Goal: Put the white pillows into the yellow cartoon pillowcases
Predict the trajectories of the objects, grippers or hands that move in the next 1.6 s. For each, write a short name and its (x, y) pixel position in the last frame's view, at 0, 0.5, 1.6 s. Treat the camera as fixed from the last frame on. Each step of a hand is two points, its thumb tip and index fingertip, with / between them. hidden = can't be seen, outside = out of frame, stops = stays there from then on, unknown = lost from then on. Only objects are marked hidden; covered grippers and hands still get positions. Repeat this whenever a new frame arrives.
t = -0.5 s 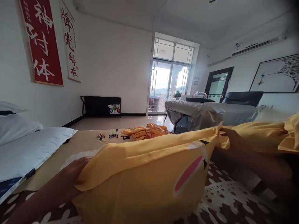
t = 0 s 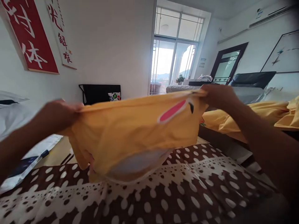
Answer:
white pillow: (138, 164) (120, 165) hidden
yellow cartoon pillowcase: (135, 134) (119, 128) (123, 124)
left hand: (78, 114)/(79, 113) (63, 88)/(57, 94) (97, 99)/(90, 104)
right hand: (200, 96)/(203, 95) (185, 86)/(189, 87) (153, 101)/(158, 103)

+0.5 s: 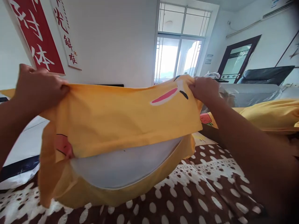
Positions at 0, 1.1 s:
left hand: (70, 89)/(64, 94) (102, 98)/(96, 104)
right hand: (193, 84)/(197, 85) (157, 100)/(163, 102)

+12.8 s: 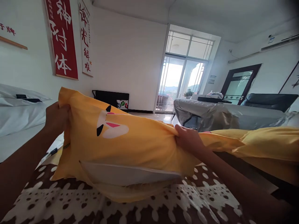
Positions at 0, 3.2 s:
white pillow: (131, 174) (122, 153)
yellow cartoon pillowcase: (126, 148) (133, 127)
left hand: (71, 109)/(67, 110) (130, 94)/(130, 79)
right hand: (177, 137)/(173, 134) (177, 84)/(175, 86)

